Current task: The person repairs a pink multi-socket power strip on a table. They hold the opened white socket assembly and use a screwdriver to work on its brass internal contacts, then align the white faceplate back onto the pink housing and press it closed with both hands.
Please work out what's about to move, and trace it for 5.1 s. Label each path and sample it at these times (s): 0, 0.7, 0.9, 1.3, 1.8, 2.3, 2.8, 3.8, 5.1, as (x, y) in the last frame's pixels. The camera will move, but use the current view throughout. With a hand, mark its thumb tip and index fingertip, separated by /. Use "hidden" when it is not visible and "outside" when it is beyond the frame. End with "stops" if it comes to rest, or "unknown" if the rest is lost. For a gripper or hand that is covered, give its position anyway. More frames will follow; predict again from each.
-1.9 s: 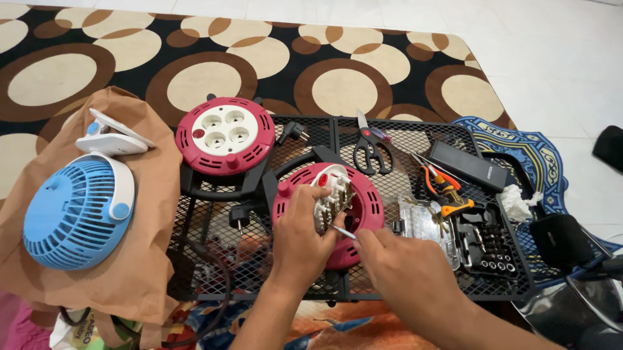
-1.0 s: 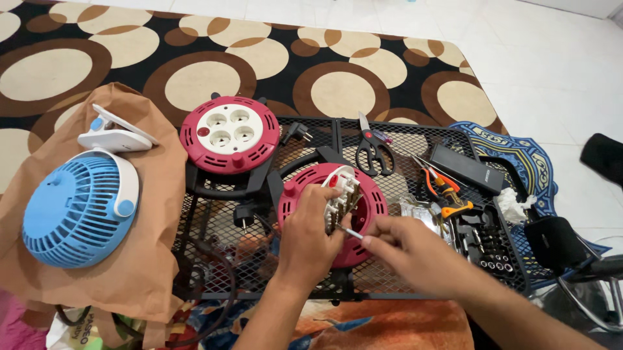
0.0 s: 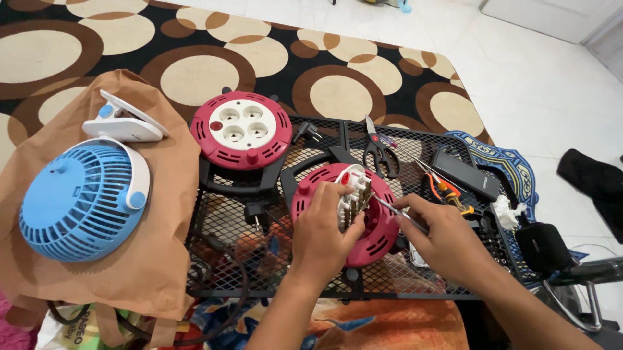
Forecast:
white round four-socket faceplate: (353, 194) (354, 195) (355, 195) (354, 195) (349, 196) (350, 196) (358, 196) (341, 198) (334, 208)
slim silver screwdriver: (402, 215) (399, 210) (399, 209) (395, 211) (419, 229) (389, 233) (385, 227) (425, 240) (417, 242)
left hand: (362, 214)/(348, 192) (363, 213)/(349, 191) (363, 215)/(351, 193) (363, 214)/(349, 191) (358, 214)/(343, 191) (357, 216)/(343, 192) (365, 218)/(354, 193) (352, 217)/(332, 192) (356, 230)/(351, 186)
right hand: (396, 221)/(394, 205) (396, 217)/(395, 207) (400, 217)/(400, 213) (399, 213)/(388, 226) (417, 240)/(410, 220) (386, 240)/(379, 222) (388, 234)/(387, 222) (416, 238)/(417, 225) (407, 247)/(414, 238)

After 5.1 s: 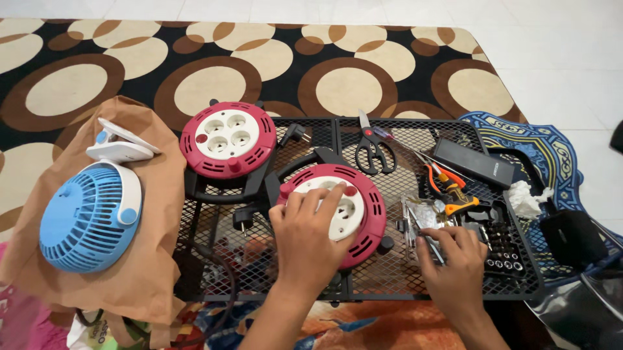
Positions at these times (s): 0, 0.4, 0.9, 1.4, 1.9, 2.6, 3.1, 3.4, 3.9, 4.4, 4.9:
white round four-socket faceplate: (329, 208) (333, 211) (334, 211) (339, 208) (335, 205) (308, 192) (319, 199) (328, 202) (318, 195) (317, 202) (330, 224)
pink cable reel housing with black handle: (332, 216) (332, 216) (332, 216) (332, 216) (332, 216) (335, 231) (337, 236) (337, 236) (337, 236) (332, 234) (330, 232)
left hand: (355, 229)/(344, 184) (361, 239)/(341, 180) (357, 246)/(329, 180) (367, 235)/(337, 179) (354, 234)/(327, 175) (288, 201)/(310, 162) (310, 220)/(292, 158) (316, 221)/(306, 162) (311, 222)/(291, 158) (319, 231)/(281, 159) (346, 260)/(299, 167)
right hand: (419, 242)/(425, 233) (422, 241)/(427, 233) (424, 241)/(429, 233) (424, 242)/(431, 234) (426, 238)/(431, 232) (348, 285)/(347, 256) (383, 272)/(411, 188) (381, 267)/(400, 184) (370, 260)/(366, 212) (346, 251)/(338, 232) (355, 237)/(348, 205)

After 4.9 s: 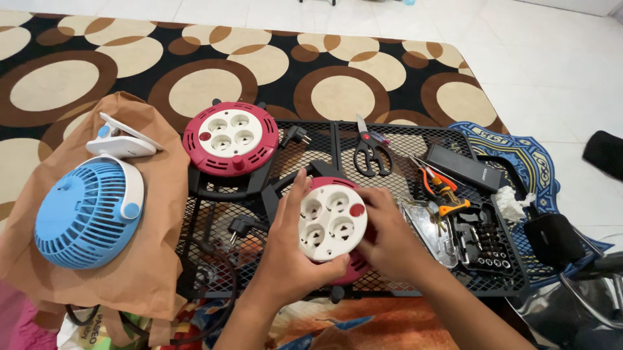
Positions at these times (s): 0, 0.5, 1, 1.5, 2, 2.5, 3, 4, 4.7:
left hand: (345, 259)/(300, 167) (352, 256)/(315, 176) (349, 260)/(314, 188) (332, 256)/(296, 223) (332, 253)/(300, 217) (349, 257)/(310, 216) (355, 257)/(322, 196) (349, 259)/(318, 198) (339, 261)/(327, 191)
right hand: (351, 238)/(345, 207) (371, 211)/(357, 203) (369, 222)/(356, 211) (364, 235)/(353, 208) (375, 230)/(369, 198) (365, 246)/(360, 211) (359, 247)/(355, 212) (360, 265)/(362, 229) (377, 257)/(376, 223)

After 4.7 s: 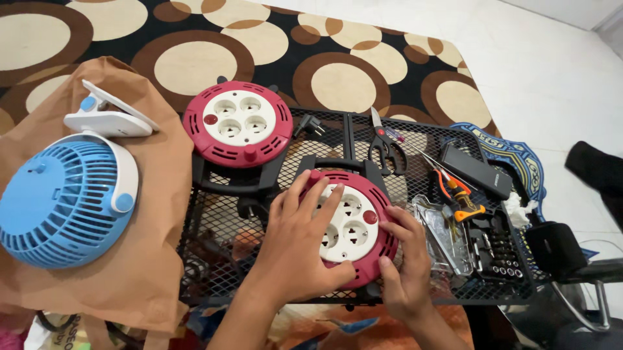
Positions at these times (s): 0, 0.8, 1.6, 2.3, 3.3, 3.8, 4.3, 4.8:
pink cable reel housing with black handle: (341, 229) (343, 225) (336, 226) (337, 226) (337, 229) (336, 230) (326, 232) (326, 230)
left hand: (346, 264)/(338, 188) (355, 262)/(331, 199) (352, 265)/(317, 180) (347, 254)/(321, 190) (346, 258)/(319, 184) (372, 255)/(333, 193) (354, 255)/(323, 193) (361, 248)/(331, 188)
right hand: (383, 259)/(384, 223) (387, 249)/(386, 219) (379, 251)/(380, 218) (381, 249)/(377, 220) (372, 250)/(373, 226) (372, 256)/(368, 220) (363, 257)/(358, 221) (368, 250)/(359, 220)

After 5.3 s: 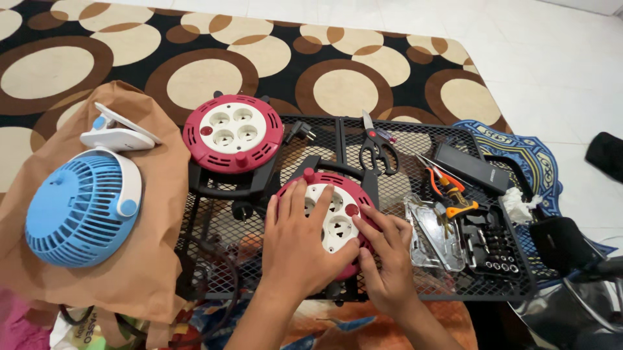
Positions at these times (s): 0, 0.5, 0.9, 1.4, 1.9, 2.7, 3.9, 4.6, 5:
pink cable reel housing with black handle: (324, 227) (323, 222) (328, 224) (335, 227) (337, 227) (333, 227) (330, 229) (318, 234) (319, 232)
left hand: (353, 243)/(325, 187) (354, 238)/(323, 184) (358, 254)/(309, 177) (330, 228)/(317, 185) (321, 227)/(317, 187) (320, 228)/(325, 196) (317, 228)/(312, 218) (310, 234)/(306, 219) (308, 231)/(307, 197)
right hand: (363, 250)/(356, 219) (360, 251)/(357, 217) (336, 210)/(335, 175) (346, 204)/(346, 187) (352, 198)/(354, 190) (358, 195)/(349, 185) (371, 189)/(350, 184) (338, 217)/(333, 194) (342, 212)/(337, 191)

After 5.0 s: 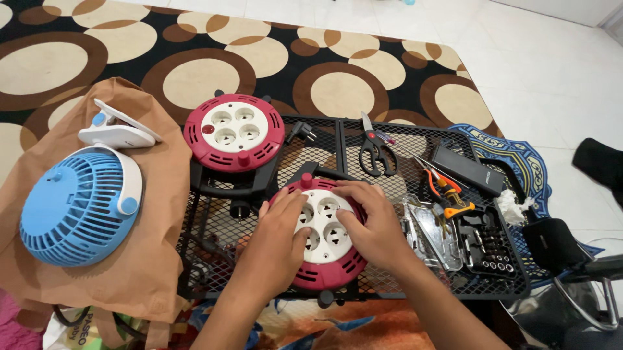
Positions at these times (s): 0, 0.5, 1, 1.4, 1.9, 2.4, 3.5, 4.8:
white round four-socket faceplate: (320, 227) (320, 222) (318, 227) (314, 229) (309, 229) (313, 229) (324, 222) (313, 209)
left hand: (307, 232)/(306, 198) (306, 228)/(304, 200) (307, 231)/(301, 179) (302, 232)/(298, 218) (297, 233)/(290, 225) (301, 234)/(293, 226) (313, 231)/(307, 218) (295, 212)/(291, 210)
right hand: (341, 212)/(336, 192) (337, 221)/(335, 187) (334, 227)/(330, 192) (330, 227)/(326, 192) (325, 228)/(322, 193) (327, 227)/(322, 193) (334, 225)/(331, 213) (344, 252)/(361, 200)

